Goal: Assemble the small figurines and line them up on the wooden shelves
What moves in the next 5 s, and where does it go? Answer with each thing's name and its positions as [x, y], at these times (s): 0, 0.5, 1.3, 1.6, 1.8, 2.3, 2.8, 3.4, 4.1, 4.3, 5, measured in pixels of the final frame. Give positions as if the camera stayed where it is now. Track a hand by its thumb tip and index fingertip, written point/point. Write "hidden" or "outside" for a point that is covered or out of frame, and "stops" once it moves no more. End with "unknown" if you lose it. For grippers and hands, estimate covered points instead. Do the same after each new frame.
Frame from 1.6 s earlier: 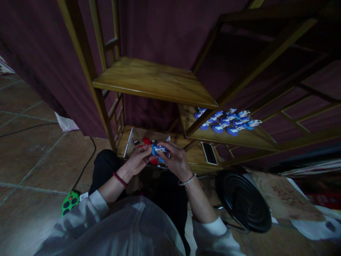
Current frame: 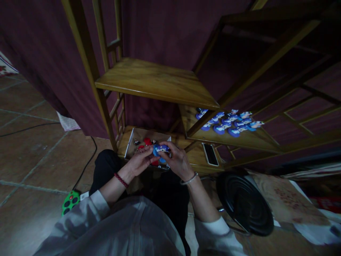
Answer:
purple and white figurine on a light blue base: [160, 149] [160, 151] [161, 151] [162, 152] [161, 152] [161, 150] [161, 148] [163, 147] [181, 157] [188, 160] [206, 163]
left hand: [154, 149]/[155, 147] [153, 150]/[155, 151] [154, 149]/[156, 149] [154, 151]/[156, 150] [154, 152]/[157, 150] [154, 150]/[156, 148] [155, 149]/[157, 145] [158, 149]/[160, 146] [177, 157]/[178, 154] [184, 161]/[184, 157] [203, 164]/[204, 160]
right hand: [160, 152]/[159, 145] [160, 153]/[158, 147] [160, 152]/[159, 147] [161, 153]/[158, 149] [160, 154]/[158, 150] [161, 152]/[159, 143] [163, 151]/[163, 143] [165, 152]/[166, 145] [179, 163]/[181, 154] [185, 167]/[187, 156] [202, 168]/[205, 160]

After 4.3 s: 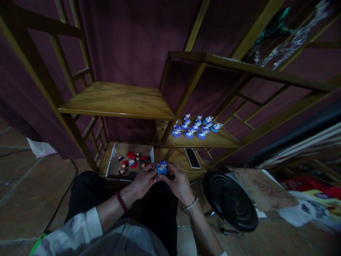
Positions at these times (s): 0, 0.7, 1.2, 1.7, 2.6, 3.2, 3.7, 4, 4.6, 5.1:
purple and white figurine on a light blue base: [162, 168] [178, 167] [189, 164] [204, 157] [221, 142] [216, 137] [214, 134] stops
left hand: [159, 169]/[159, 165] [175, 169]/[175, 165] [188, 166]/[187, 162] [201, 162]/[201, 156] [220, 156]/[224, 145] [223, 151]/[222, 143] [225, 149]/[213, 139] [224, 149]/[211, 139] [222, 150]/[210, 140] [221, 150]/[211, 140]
right hand: [160, 174]/[162, 164] [176, 173]/[177, 165] [187, 169]/[190, 161] [201, 162]/[203, 156] [218, 146]/[220, 145] [215, 141]/[217, 135] [213, 138]/[215, 132] [214, 138]/[214, 133] [215, 139]/[213, 135] [214, 139]/[214, 138]

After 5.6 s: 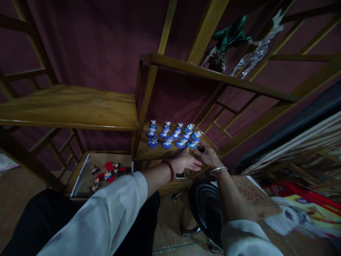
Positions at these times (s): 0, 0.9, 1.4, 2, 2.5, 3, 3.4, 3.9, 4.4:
left hand: [198, 161]/[195, 150] [199, 162]/[192, 149] [199, 162]/[192, 149] [199, 163]/[190, 149] [199, 164]/[190, 149] [198, 164]/[192, 150] [193, 166]/[191, 154] [186, 171]/[190, 166] [154, 178]/[156, 179]
right hand: [191, 148]/[192, 145] [192, 149]/[193, 146] [192, 148]/[193, 145] [192, 148]/[192, 145] [192, 148]/[192, 145] [192, 148]/[192, 146] [192, 150]/[197, 141] [191, 161]/[194, 156] [154, 177]/[154, 174]

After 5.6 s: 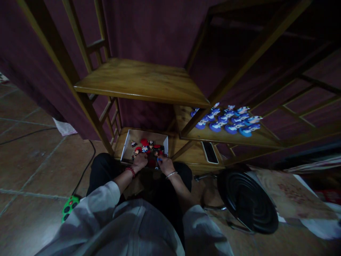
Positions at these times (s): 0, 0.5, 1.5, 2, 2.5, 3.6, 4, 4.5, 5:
right hand: [159, 161]/[157, 158] [156, 158]/[154, 156] [147, 151]/[146, 150] [148, 151]/[148, 149] [148, 152]/[150, 149] [150, 151]/[151, 148] stops

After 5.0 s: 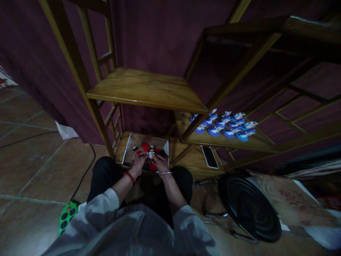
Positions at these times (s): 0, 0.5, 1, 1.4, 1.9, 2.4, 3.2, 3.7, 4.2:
small white and blue figurine: [151, 154] [151, 154] [152, 155] [153, 156] [156, 158] [157, 158] [159, 159] [161, 158] [166, 157]
left hand: [149, 155]/[148, 154] [150, 154]/[148, 155] [151, 154]/[149, 156] [152, 156]/[150, 156] [155, 157]/[153, 156] [155, 158]/[155, 156] [157, 158]/[156, 158] [158, 159]/[157, 159] [158, 162]/[159, 161]
right hand: [152, 154]/[152, 154] [152, 155]/[152, 154] [153, 155]/[153, 155] [154, 158]/[155, 156] [156, 160]/[157, 157] [157, 160]/[157, 157] [158, 161]/[159, 158] [162, 159]/[163, 158] [167, 158]/[169, 156]

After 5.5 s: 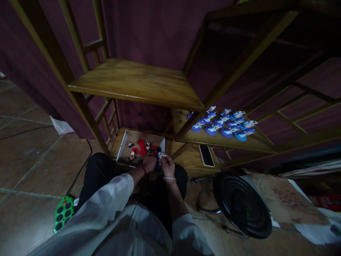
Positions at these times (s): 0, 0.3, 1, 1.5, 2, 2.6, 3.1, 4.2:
small white and blue figurine: [161, 156] [161, 155] [158, 156] [156, 155] [154, 154] [150, 153] stops
round blue figurine base: hidden hidden [151, 159] [150, 160] [149, 158] [145, 156] [142, 154] [144, 156]
right hand: [162, 156]/[163, 154] [162, 156]/[163, 154] [157, 156]/[160, 154] [156, 155]/[159, 152] [154, 154]/[157, 152] [151, 153]/[154, 152] stops

